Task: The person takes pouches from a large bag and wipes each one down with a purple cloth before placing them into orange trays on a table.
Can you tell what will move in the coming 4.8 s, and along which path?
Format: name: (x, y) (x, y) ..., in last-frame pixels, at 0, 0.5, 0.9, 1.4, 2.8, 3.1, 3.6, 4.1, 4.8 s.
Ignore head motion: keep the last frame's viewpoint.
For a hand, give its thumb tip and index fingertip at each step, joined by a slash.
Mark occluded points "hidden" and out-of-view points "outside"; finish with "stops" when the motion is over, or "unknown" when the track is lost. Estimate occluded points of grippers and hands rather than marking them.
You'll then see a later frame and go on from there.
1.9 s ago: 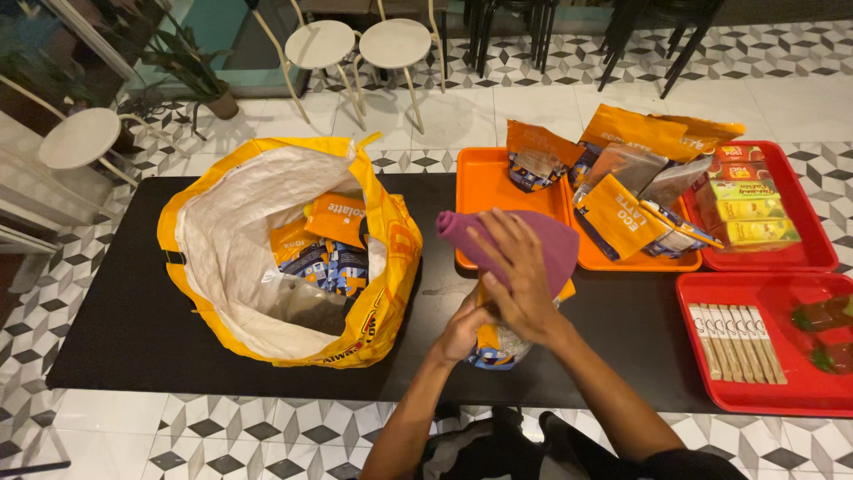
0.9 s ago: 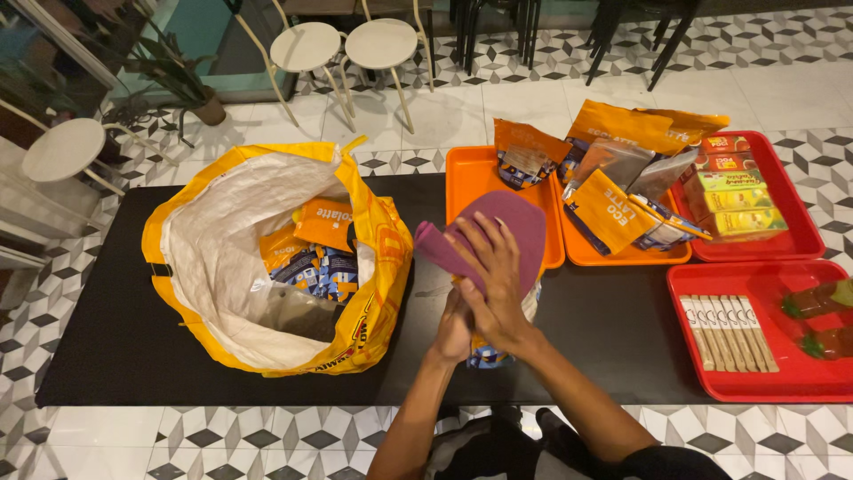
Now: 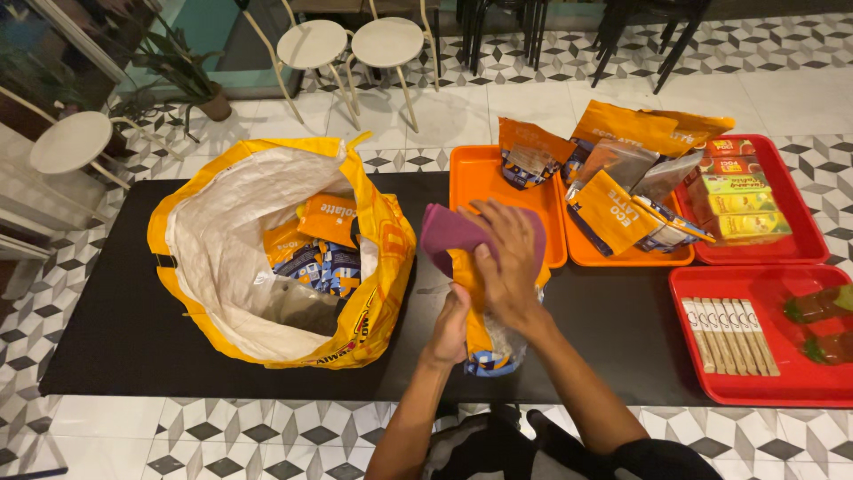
orange and blue Eco Latte pouch: (490, 307) (475, 306) (476, 309) (466, 312) (455, 275) (501, 307) (463, 272) (492, 265) (456, 237)
purple cloth: (480, 240) (470, 229) (514, 191) (481, 242) (499, 253) (542, 206) (528, 273) (481, 256) (523, 288)
left hand: (457, 285)/(485, 265) (435, 300)/(459, 281) (431, 301)/(458, 283) (420, 293)/(446, 279) (414, 264)/(451, 241) (464, 283)/(506, 268) (411, 258)/(444, 235) (453, 303)/(469, 270) (394, 243)/(435, 212)
right hand: (474, 249)/(464, 213) (500, 232)/(479, 235) (544, 233)/(533, 252) (512, 255)/(501, 280) (494, 313)/(498, 268) (557, 245)/(537, 258) (536, 278)/(516, 299) (450, 329)/(451, 270) (535, 273)/(492, 254)

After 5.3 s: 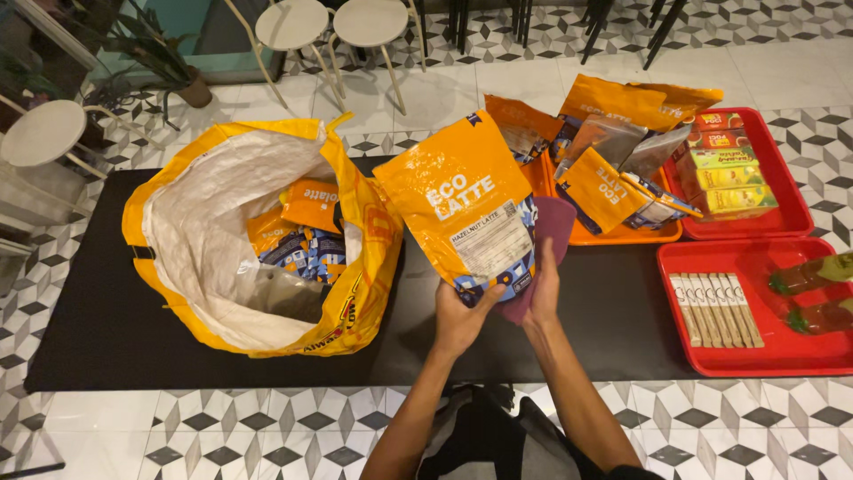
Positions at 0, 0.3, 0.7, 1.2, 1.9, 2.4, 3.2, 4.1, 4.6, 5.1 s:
orange and blue Eco Latte pouch: (467, 209) (439, 178) (485, 190) (497, 198) (496, 208) (485, 201) (611, 189) (506, 235) (575, 209) (556, 213)
purple cloth: (549, 243) (527, 266) (554, 183) (581, 200) (553, 296) (539, 272) (540, 235) (487, 275) (447, 229) (505, 235)
left hand: (502, 290)/(485, 264) (484, 247)/(470, 232) (513, 270)/(492, 240) (510, 274)/(487, 238) (497, 280)/(490, 253) (510, 277)/(498, 251) (530, 298)/(503, 237) (512, 269)/(501, 254) (449, 232)/(449, 246) (506, 292)/(512, 255)
right hand: (545, 241)/(517, 226) (534, 272)/(516, 254) (525, 230)/(551, 188) (582, 218)/(566, 201) (559, 245)/(549, 223) (543, 244)/(572, 216) (583, 265)/(558, 246) (515, 303)/(529, 240) (590, 265)/(562, 245) (564, 268)/(542, 259)

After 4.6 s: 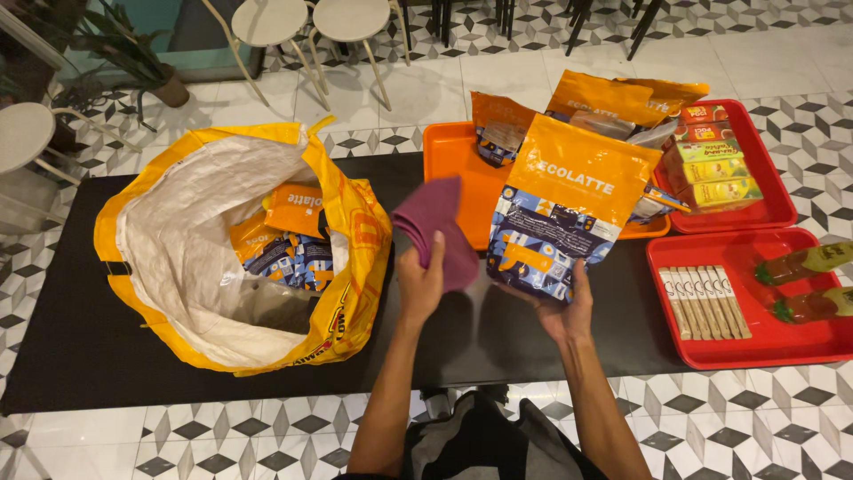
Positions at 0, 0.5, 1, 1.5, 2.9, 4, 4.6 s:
orange and blue Eco Latte pouch: (566, 208) (547, 211) (533, 219) (551, 216) (518, 176) (535, 176) (574, 167)
purple cloth: (437, 232) (496, 237) (473, 235) (481, 251) (457, 192) (477, 219) (497, 228)
left hand: (439, 235)/(440, 249) (498, 295)/(504, 258) (481, 274)/(470, 223) (497, 294)/(473, 241) (478, 230)/(483, 186) (496, 285)/(503, 229) (532, 290)/(495, 232)
right hand: (582, 265)/(553, 244) (557, 267)/(534, 258) (531, 272)/(525, 259) (514, 291)/(525, 261) (512, 253)/(518, 227) (528, 253)/(538, 221) (550, 242)/(558, 212)

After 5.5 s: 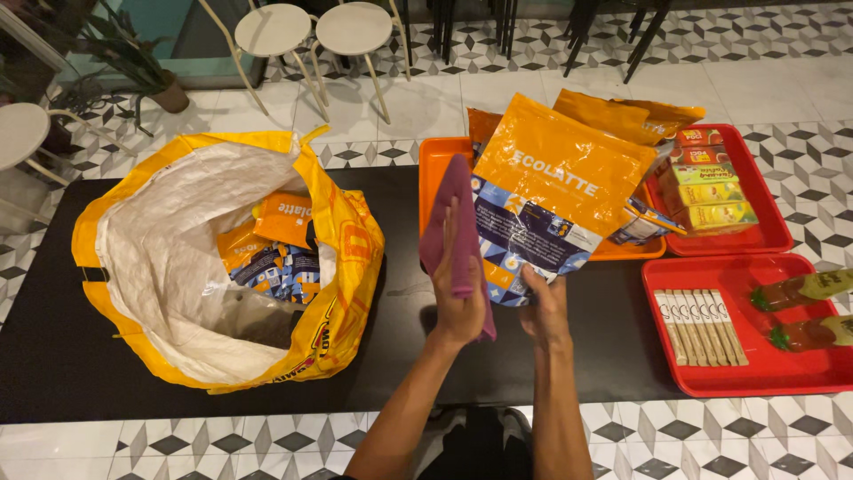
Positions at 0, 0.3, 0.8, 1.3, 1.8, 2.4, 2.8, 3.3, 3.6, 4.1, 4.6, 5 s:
orange and blue Eco Latte pouch: (546, 200) (567, 198) (535, 197) (539, 205) (544, 201) (556, 198) (543, 198) (498, 216) (500, 232) (499, 240) (489, 259) (478, 263)
purple cloth: (456, 240) (477, 264) (477, 242) (483, 252) (494, 255) (472, 268) (463, 267) (432, 293) (439, 305) (369, 276) (432, 223) (424, 211)
left hand: (474, 260)/(463, 216) (497, 303)/(491, 251) (525, 297)/(538, 229) (537, 333)/(551, 250) (539, 336)/(559, 263) (497, 313)/(511, 279) (508, 310)/(509, 269) (445, 263)/(432, 235) (449, 277)/(440, 253) (328, 264)/(338, 253) (466, 299)/(452, 226) (437, 275)/(440, 209)
right hand: (528, 268)/(535, 240) (557, 261)/(554, 238) (550, 275)/(520, 247) (553, 275)/(534, 249) (536, 281)/(530, 255) (573, 275)/(524, 237) (539, 262)/(504, 245) (516, 269)/(519, 247) (502, 276)/(516, 245) (501, 277)/(517, 244) (487, 287)/(486, 263) (480, 295)/(478, 275)

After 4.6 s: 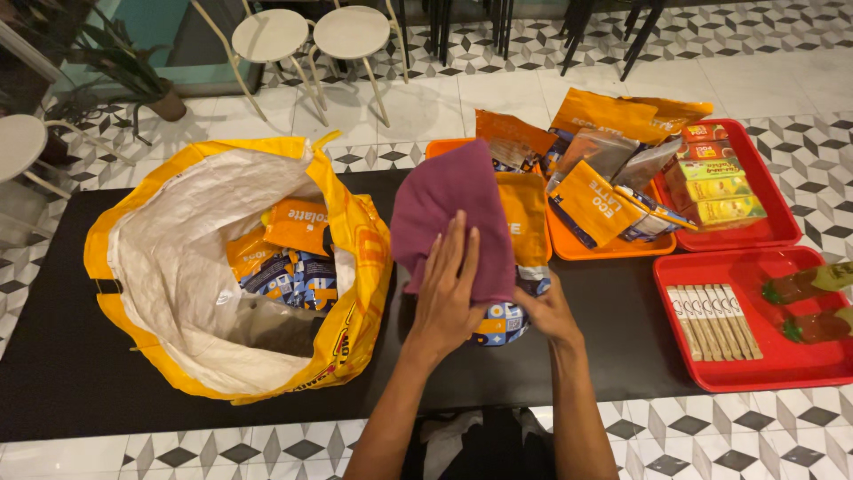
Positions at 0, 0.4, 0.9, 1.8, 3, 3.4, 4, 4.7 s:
orange and blue Eco Latte pouch: (507, 259) (495, 263) (488, 262) (482, 273) (496, 261) (488, 268) (445, 245) (449, 240)
purple cloth: (453, 224) (443, 213) (389, 229) (433, 225) (404, 233) (447, 239) (417, 232) (416, 263)
left hand: (489, 299)/(475, 226) (458, 276)/(460, 210) (362, 245)/(365, 222) (451, 253)/(436, 224) (393, 231)/(396, 211) (473, 258)/(461, 223) (445, 252)/(457, 250) (435, 246)/(428, 224)
right hand: (506, 287)/(503, 263) (499, 295)/(495, 275) (506, 291)/(502, 270) (498, 303)/(493, 283) (514, 292)/(512, 266) (503, 303)/(495, 261) (464, 320)/(470, 245) (450, 336)/(475, 255)

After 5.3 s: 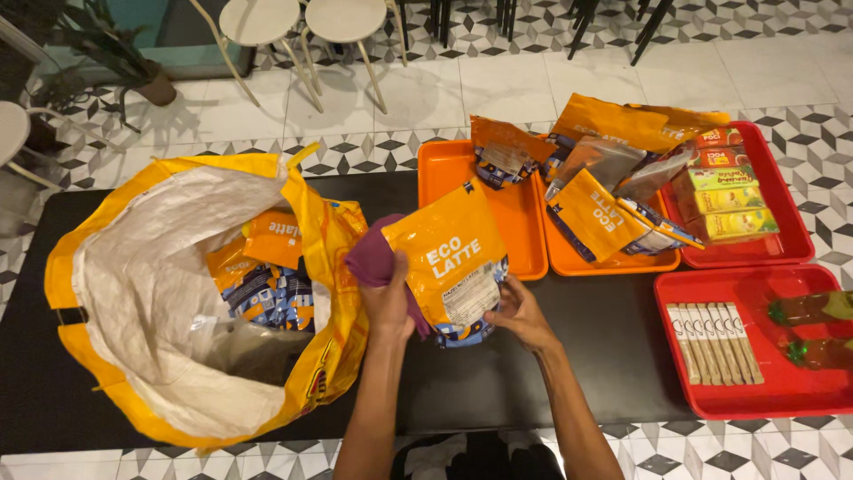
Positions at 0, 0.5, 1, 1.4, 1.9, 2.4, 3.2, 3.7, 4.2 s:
orange and blue Eco Latte pouch: (453, 264) (471, 169) (453, 155) (455, 151) stops
purple cloth: (378, 261) (409, 299) (413, 311) (429, 313) (449, 331) (480, 358) (452, 376) (440, 332) (427, 320)
left hand: (400, 254)/(389, 241) (397, 298)/(385, 290) (404, 312)/(404, 308) (422, 313)/(430, 318) (425, 330)/(433, 319) (444, 347)/(451, 330) (411, 371)/(398, 338) (255, 341)/(235, 304) (250, 336)/(222, 297)
right hand: (485, 318)/(490, 275) (470, 218)/(490, 189) (452, 191)/(477, 187) (452, 189)/(478, 183) (473, 218)/(476, 215) (528, 319)/(497, 315) (500, 354)/(491, 335) (446, 336)/(452, 305) (438, 319)/(445, 297)

